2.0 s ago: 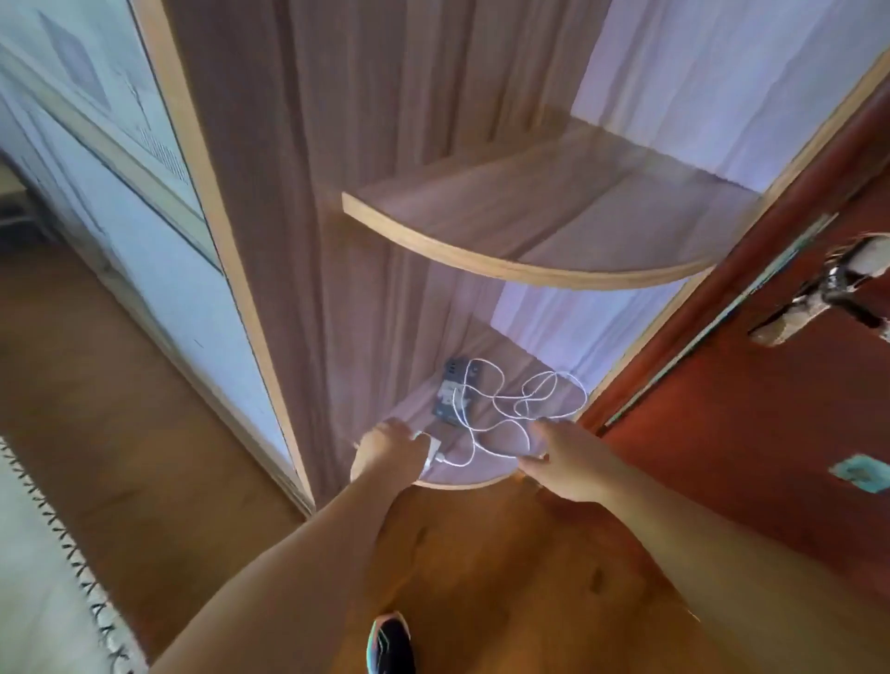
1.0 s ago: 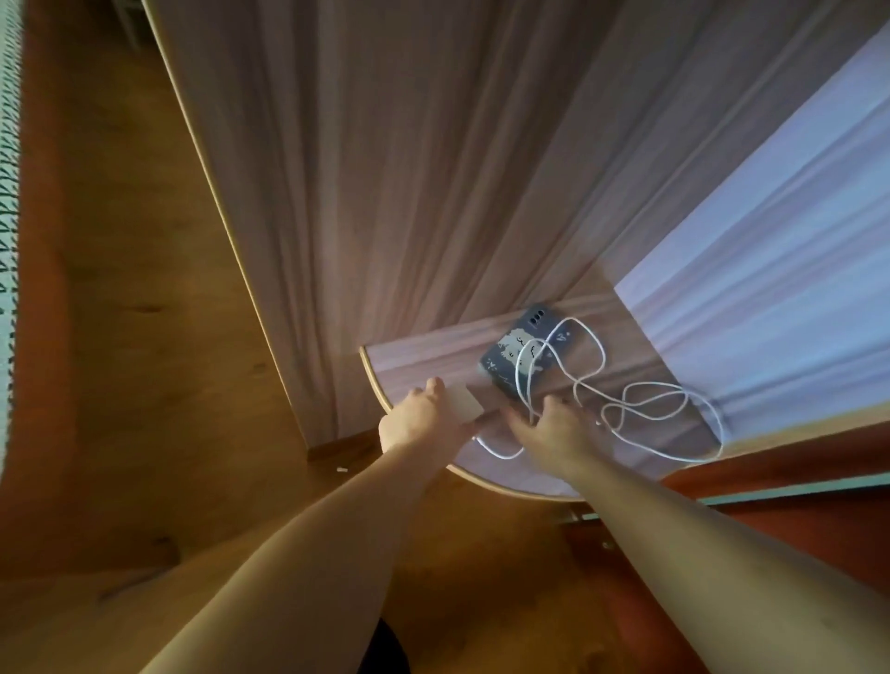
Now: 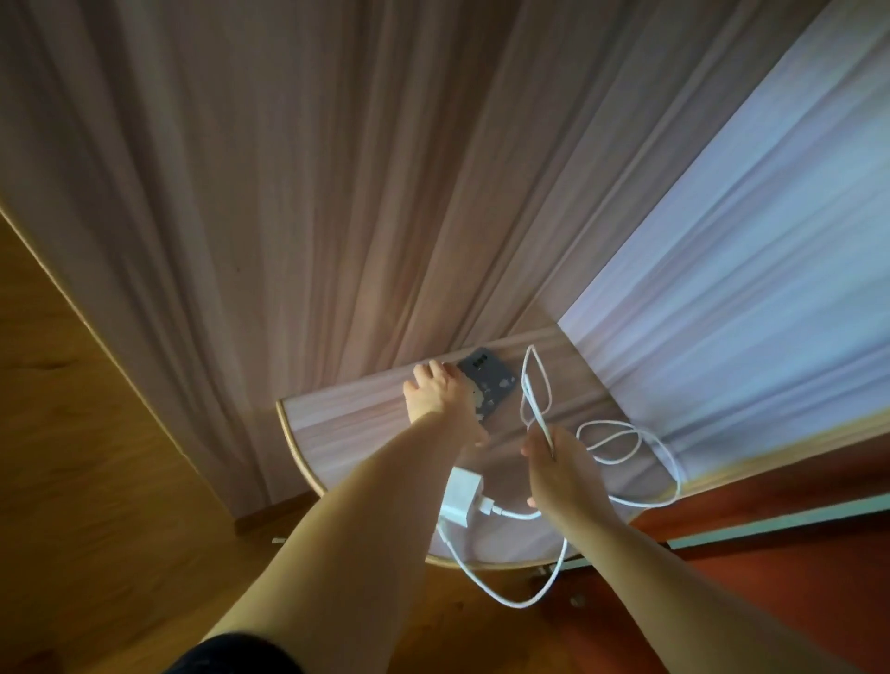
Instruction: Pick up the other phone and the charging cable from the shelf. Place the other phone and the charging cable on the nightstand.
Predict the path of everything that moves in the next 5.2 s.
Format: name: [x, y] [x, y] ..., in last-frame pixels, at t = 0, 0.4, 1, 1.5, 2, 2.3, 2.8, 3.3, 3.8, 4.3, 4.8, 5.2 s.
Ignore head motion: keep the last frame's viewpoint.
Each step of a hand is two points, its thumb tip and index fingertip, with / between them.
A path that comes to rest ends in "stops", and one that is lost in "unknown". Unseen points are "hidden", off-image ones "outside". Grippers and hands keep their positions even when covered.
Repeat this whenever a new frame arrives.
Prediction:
phone with gray cartoon case: [476, 386] [459, 363] [318, 281] hidden hidden hidden hidden hidden hidden hidden hidden hidden
white charger with cable: [462, 496] [566, 526] [664, 576] hidden hidden hidden hidden hidden hidden hidden hidden hidden
left hand: [484, 434]/[446, 369] [463, 423]/[420, 339] [312, 441]/[179, 263] unknown
right hand: [530, 427]/[520, 445] [571, 387]/[555, 412] [614, 279]/[633, 411] unknown

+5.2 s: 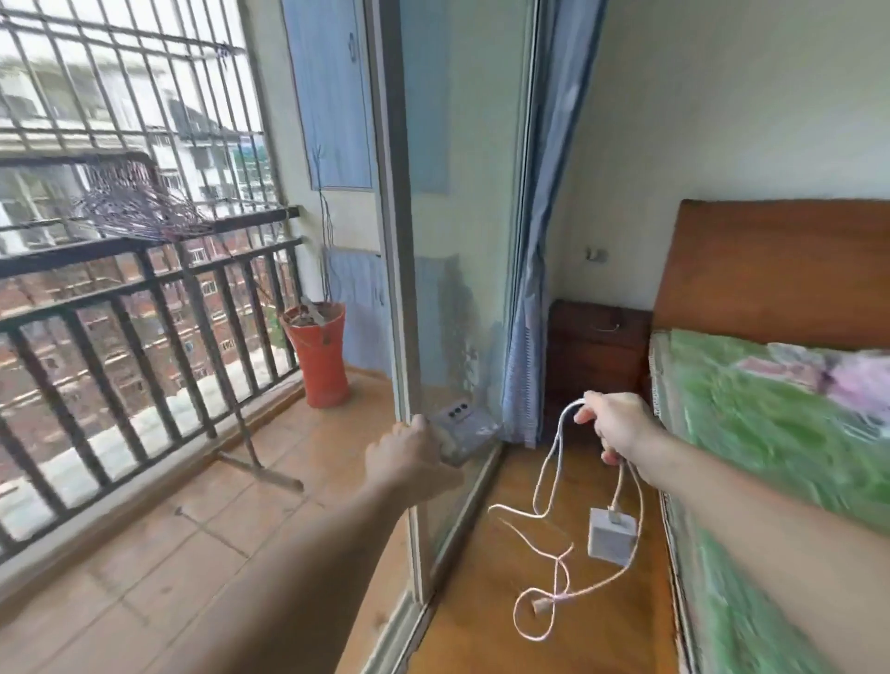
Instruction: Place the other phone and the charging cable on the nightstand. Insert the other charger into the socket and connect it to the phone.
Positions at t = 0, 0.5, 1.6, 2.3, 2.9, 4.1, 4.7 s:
phone with gray cartoon case: [456, 432] [542, 322] [589, 252] [590, 251] [588, 270] [568, 298] [566, 307]
white charger with cable: [612, 536] [616, 358] [628, 262] [619, 251] [617, 286] [598, 317] [601, 323]
left hand: [460, 476]/[428, 437] [538, 341]/[524, 325] [588, 261]/[576, 252] [592, 257]/[580, 253] [592, 274]/[579, 271] [575, 301]/[558, 299] [576, 306]/[560, 312]
right hand: [588, 396]/[577, 423] [617, 297]/[608, 312] [632, 227]/[626, 233] [624, 229]/[618, 232] [624, 271]/[619, 269] [611, 310]/[626, 310] [582, 316]/[581, 317]

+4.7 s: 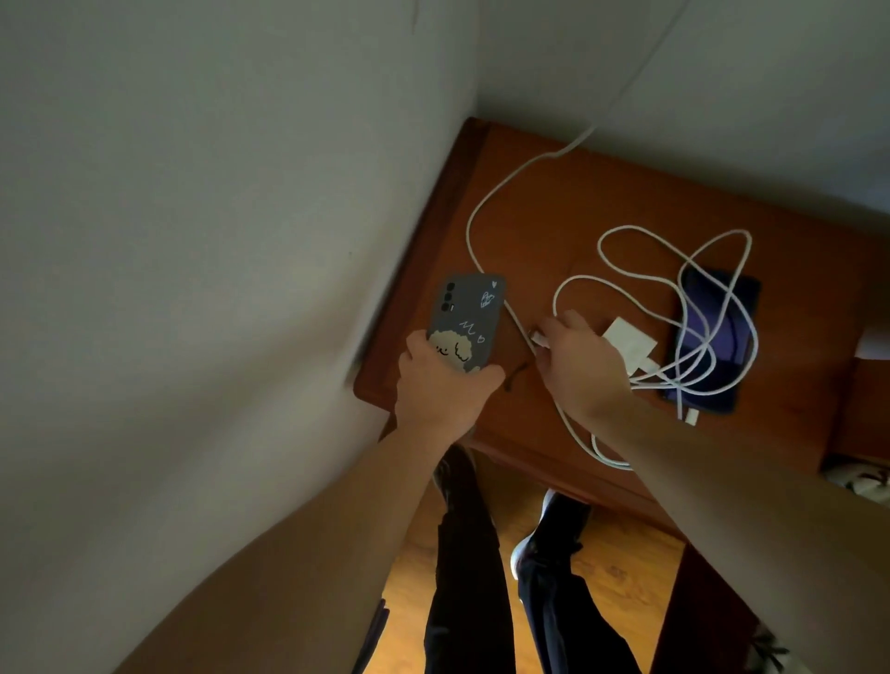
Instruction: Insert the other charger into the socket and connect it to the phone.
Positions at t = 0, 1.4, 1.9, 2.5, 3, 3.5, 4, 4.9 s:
phone with gray cartoon case: [463, 327] [534, 316] [498, 340] [475, 340] [478, 353] [486, 355] [509, 356] [536, 237]
white charger with cable: [627, 346] [679, 304] [632, 340] [624, 346] [610, 343] [635, 281] outside outside
left hand: [503, 371]/[436, 334] [533, 272]/[561, 290] [498, 307]/[514, 320] [480, 334]/[482, 334] [495, 371]/[478, 349] [499, 376]/[488, 391] [514, 354]/[510, 386] outside
right hand: [542, 340]/[541, 329] [612, 361]/[610, 356] [551, 373]/[559, 375] [526, 389]/[550, 406] [603, 357]/[620, 327] [622, 303]/[642, 252] outside outside

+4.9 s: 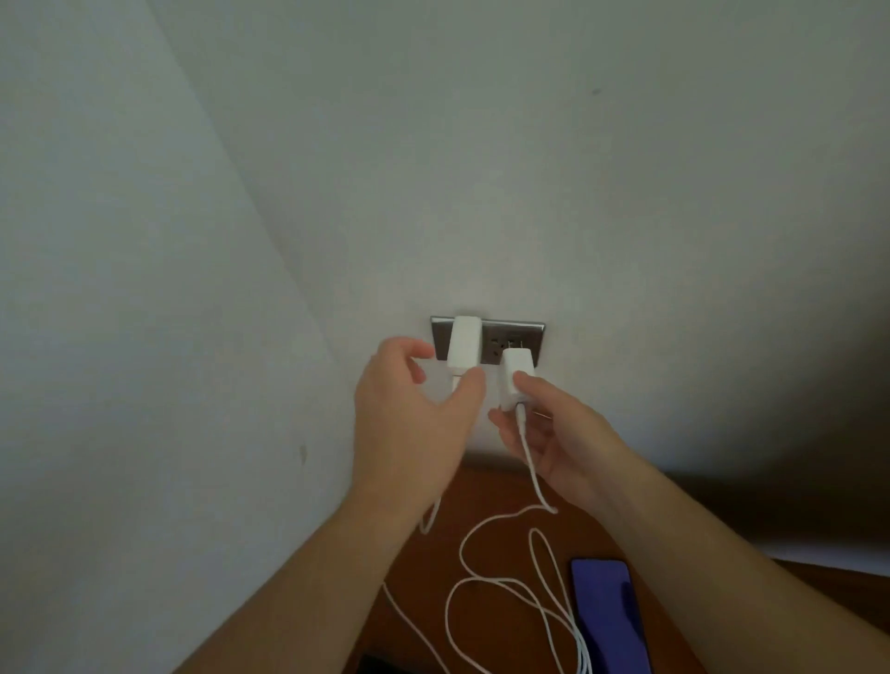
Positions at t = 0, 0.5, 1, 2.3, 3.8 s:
white charger with cable: [516, 378] [502, 366] [502, 362] [503, 367] [501, 356]
left hand: [482, 363]/[443, 344] [508, 391]/[488, 394] [509, 380]/[495, 389] [502, 376]/[481, 385] [503, 366]/[456, 378]
right hand: [506, 377]/[501, 395] [490, 370]/[488, 389] [498, 365]/[495, 388] [488, 362]/[488, 387] [492, 334]/[495, 380]

